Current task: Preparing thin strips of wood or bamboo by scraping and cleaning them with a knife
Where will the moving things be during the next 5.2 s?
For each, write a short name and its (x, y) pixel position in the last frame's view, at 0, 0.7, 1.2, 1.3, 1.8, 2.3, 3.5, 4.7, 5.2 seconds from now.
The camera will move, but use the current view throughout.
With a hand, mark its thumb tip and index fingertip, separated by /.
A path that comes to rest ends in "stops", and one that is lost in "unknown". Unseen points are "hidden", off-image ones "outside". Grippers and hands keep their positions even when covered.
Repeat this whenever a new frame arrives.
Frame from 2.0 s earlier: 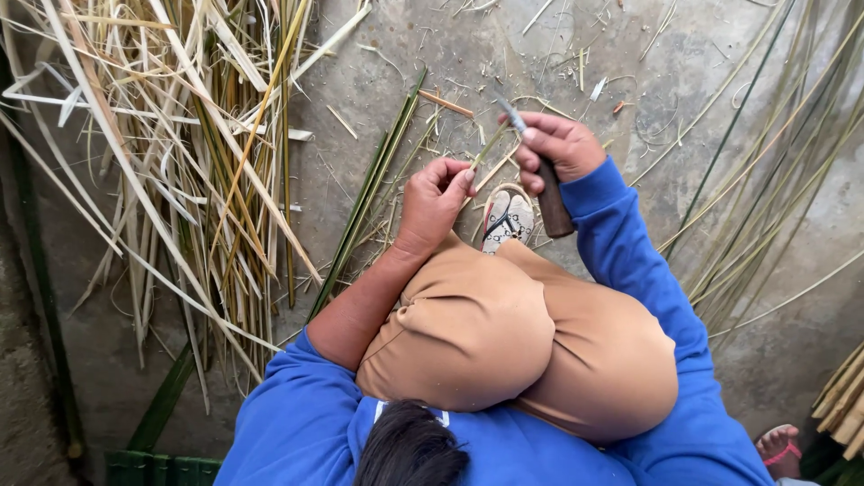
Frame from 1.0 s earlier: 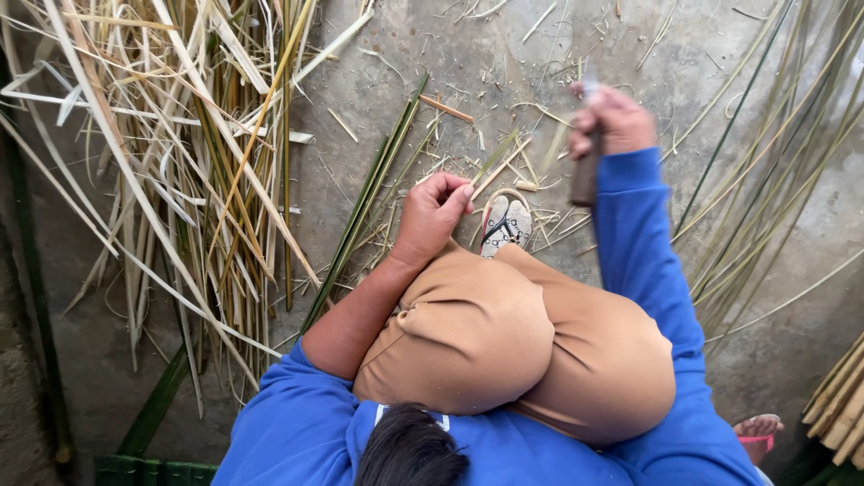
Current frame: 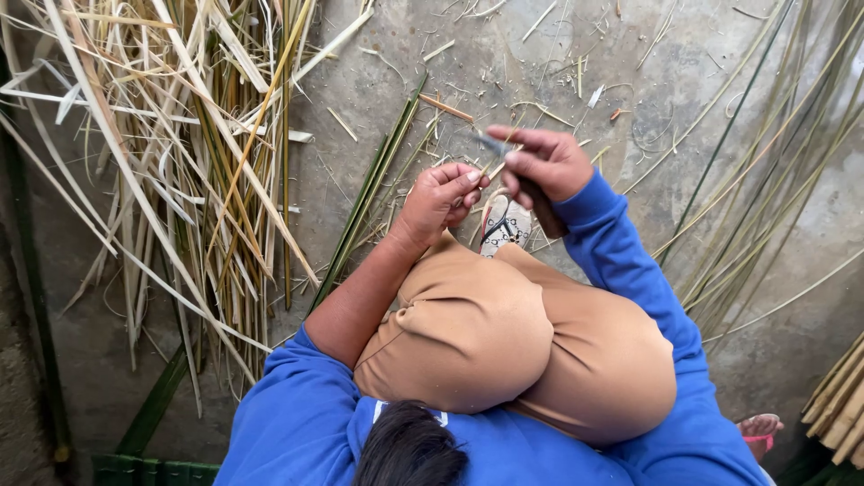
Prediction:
small knife with dark wooden handle: (524, 182) (559, 158) (502, 189) (502, 189) (527, 167) (563, 150) (528, 183) (619, 166) (536, 195)
long thin green bamboo strip: (483, 173) (479, 172) (479, 161) (479, 160) (481, 171) (473, 166) (496, 159) (478, 184) (490, 161)
left hand: (473, 172)/(480, 179) (473, 175)/(474, 169) (468, 168)/(469, 163) (470, 168)/(470, 163) (474, 175)/(476, 170) (464, 171)/(471, 167) (488, 151)/(489, 148) (470, 186)/(478, 184) (485, 160)/(491, 154)
right hand: (512, 159)/(494, 128) (553, 131)/(541, 102) (490, 169)/(476, 154) (491, 168)/(477, 150) (519, 143)/(507, 123) (560, 123)/(548, 98) (518, 159)/(498, 126) (624, 121)/(607, 91) (524, 176)/(501, 146)

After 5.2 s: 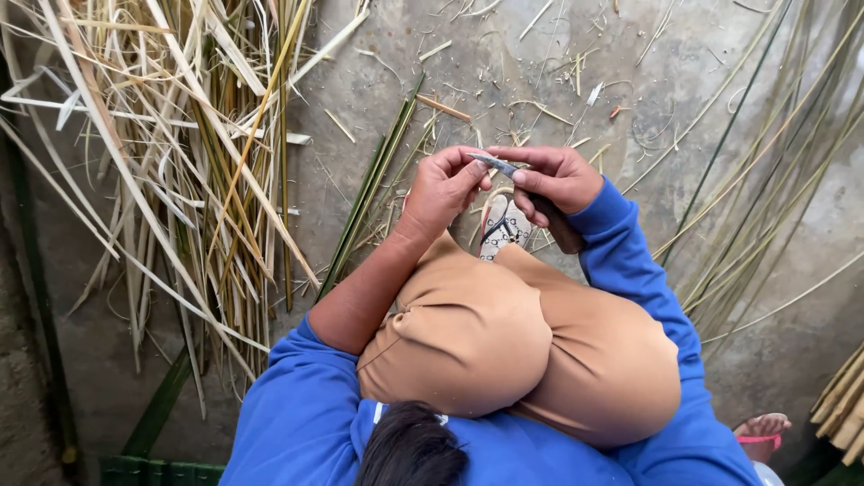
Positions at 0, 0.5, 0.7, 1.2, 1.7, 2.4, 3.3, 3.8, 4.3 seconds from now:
small knife with dark wooden handle: (532, 196) (536, 202) (567, 179) (532, 187) (528, 188) (540, 180) (526, 185) (557, 169) (520, 197)
long thin green bamboo strip: (486, 162) (488, 185) (489, 191) (484, 152) (483, 152) (479, 148) (489, 160) (488, 167) (478, 147)
left hand: (481, 161)/(487, 156) (488, 180)/(494, 178) (489, 192)/(492, 193) (486, 157)/(488, 149) (483, 155)/(488, 153) (479, 153)/(478, 137) (481, 164)/(487, 158) (483, 170)/(487, 165) (474, 159)/(473, 150)
right hand: (520, 177)/(497, 147) (524, 187)/(498, 145) (551, 146)/(535, 111) (524, 168)/(505, 131) (520, 166)/(503, 132) (533, 157)/(521, 119) (518, 158)/(509, 136) (555, 131)/(552, 108) (513, 174)/(504, 181)

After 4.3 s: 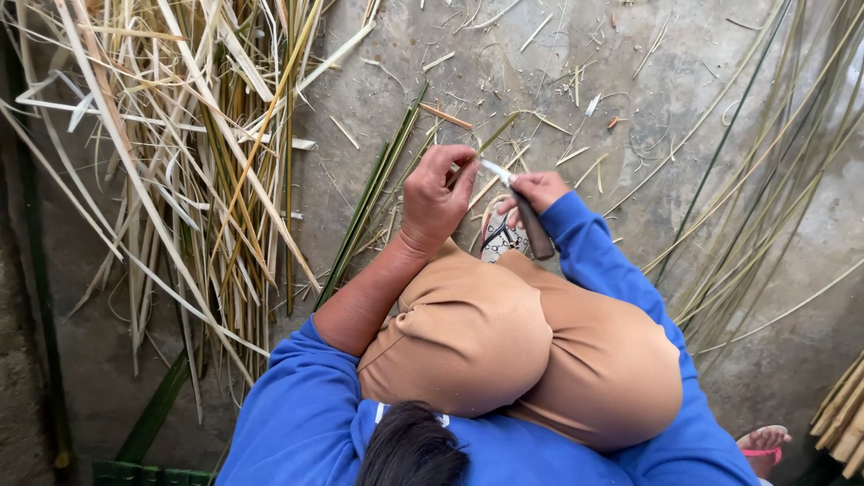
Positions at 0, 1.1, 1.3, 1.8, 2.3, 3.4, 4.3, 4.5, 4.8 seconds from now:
small knife with dark wooden handle: (521, 203) (523, 158) (524, 156) (526, 160) (528, 173) hidden (514, 176) stops
long thin green bamboo strip: (479, 153) (491, 164) (496, 169) (498, 174) (499, 180) (495, 166) (490, 150) (490, 149) (504, 149)
left hand: (476, 164)/(474, 155) (482, 172)/(491, 151) (486, 175)/(495, 157) (487, 183)/(499, 161) (488, 189)/(502, 168) (487, 175)/(498, 149) (479, 161)/(490, 136) (480, 159)/(489, 134) (498, 148)/(516, 129)
right hand: (514, 180)/(505, 188) (521, 151)/(515, 170) (503, 163)/(520, 166) (507, 167)/(526, 175) (507, 174)/(537, 181) (504, 183)/(518, 134) (516, 148)/(524, 138) (517, 149)/(523, 141) (540, 139)/(545, 132)

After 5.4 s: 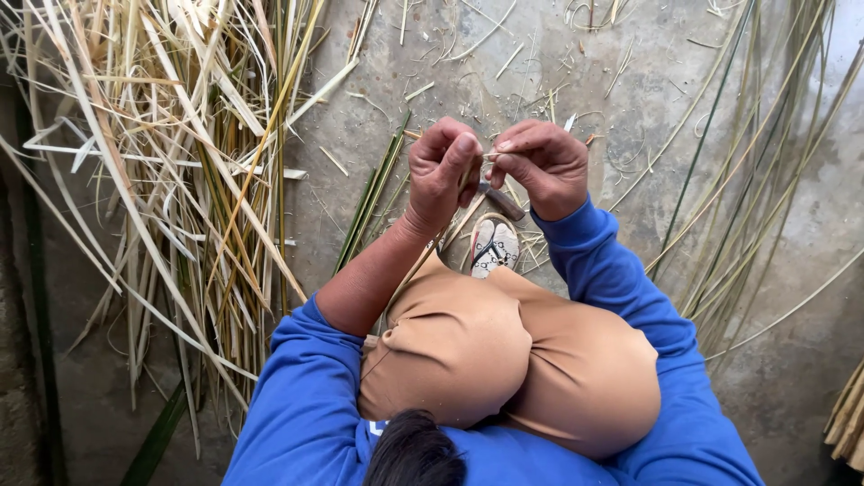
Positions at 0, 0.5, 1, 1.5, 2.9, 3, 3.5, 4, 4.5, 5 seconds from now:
long thin green bamboo strip: (481, 157) (491, 139) (490, 141) (481, 144) (483, 149) (480, 151) (470, 160) (482, 147) (479, 139) (498, 118)
left hand: (465, 136)/(475, 148) (462, 102)/(489, 132) (485, 94)/(480, 146) (486, 92)/(477, 134) (493, 91)/(501, 117) (478, 81)/(479, 117) (453, 73)/(461, 109) (471, 56)/(483, 91) (483, 55)/(492, 86) (493, 37)/(513, 64)
right hand: (503, 157)/(506, 152) (511, 141)/(517, 139) (500, 151)/(510, 142) (508, 136)/(520, 126) (491, 149)/(502, 138) (489, 147)/(499, 136) (483, 164)/(495, 143) (495, 147)/(514, 123) (491, 143)/(513, 119) (513, 117)/(535, 92)

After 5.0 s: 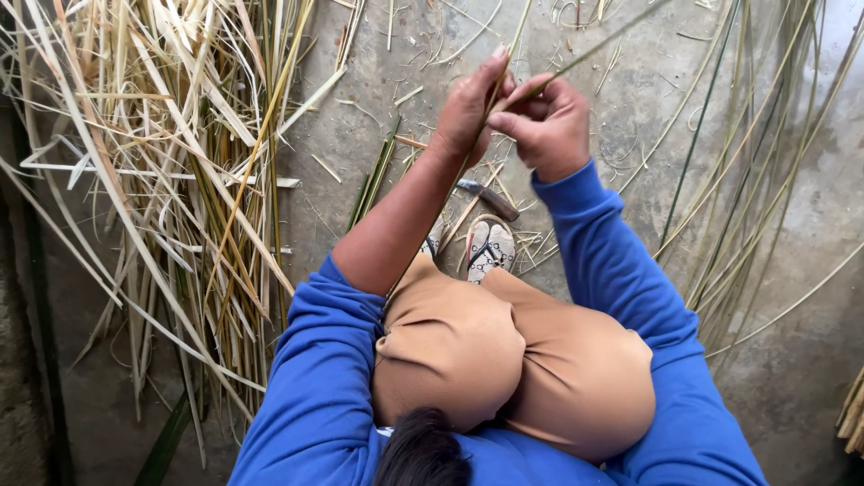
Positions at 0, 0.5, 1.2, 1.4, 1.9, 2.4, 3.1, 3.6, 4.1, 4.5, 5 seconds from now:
long thin green bamboo strip: (483, 123) (476, 126) (462, 157) (474, 146) (474, 151) (470, 162) (475, 140) (456, 168) (465, 142) (459, 161) (459, 164)
left hand: (476, 43)/(496, 70) (464, 49)/(479, 82) (458, 50)/(474, 85) (471, 60)/(481, 96) (476, 69)/(478, 106) (461, 63)/(468, 102) (472, 56)/(477, 99) (458, 34)/(470, 79) (470, 61)/(474, 93) (455, 55)/(461, 91) (470, 48)/(482, 86)
right hand: (497, 121)/(518, 96) (484, 127)/(503, 97) (470, 158)/(487, 133) (475, 139)/(500, 122) (476, 148)/(495, 127) (473, 164)/(490, 140) (475, 138)/(498, 116) (452, 170)/(474, 148) (466, 141)/(489, 118) (460, 161)/(479, 139) (454, 167)/(474, 147)

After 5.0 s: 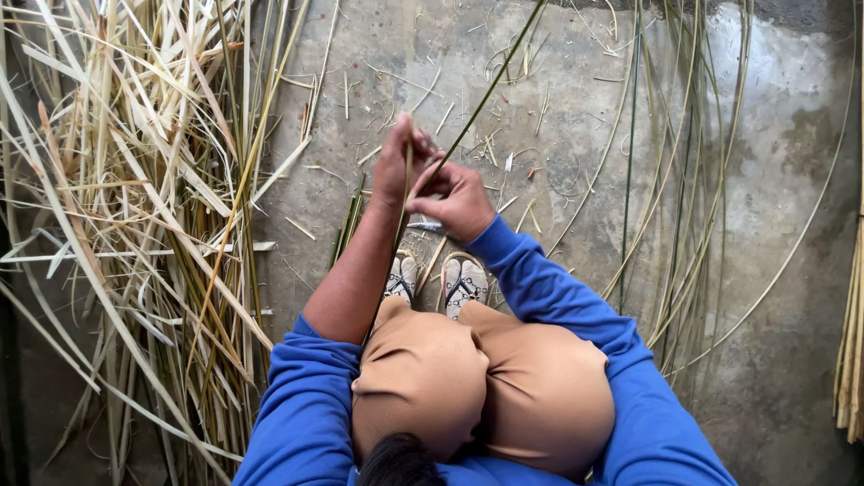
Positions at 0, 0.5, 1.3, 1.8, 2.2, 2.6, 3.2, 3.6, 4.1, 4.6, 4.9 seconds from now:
long thin green bamboo strip: (405, 208) (412, 187) (408, 180) (392, 216) (409, 172) (402, 196) (411, 173) (396, 208) (410, 170) (400, 201) (405, 188)
left hand: (398, 114)/(413, 141) (403, 119)/(412, 141) (396, 123)/(413, 145) (366, 115)/(377, 134) (397, 117)/(412, 141) (377, 113)/(389, 133) (392, 112)/(405, 136) (359, 106)/(374, 126) (378, 102)/(394, 125) (367, 101)/(379, 122) (391, 103)/(408, 133)
right hand: (400, 211)/(414, 192) (411, 186)/(423, 165) (402, 178)/(416, 160) (389, 218)/(401, 197) (405, 169)/(420, 150) (398, 198)/(409, 176) (409, 170)/(424, 152) (392, 209)/(404, 187) (407, 166)/(420, 151) (398, 202)/(409, 183) (401, 189)/(414, 172)

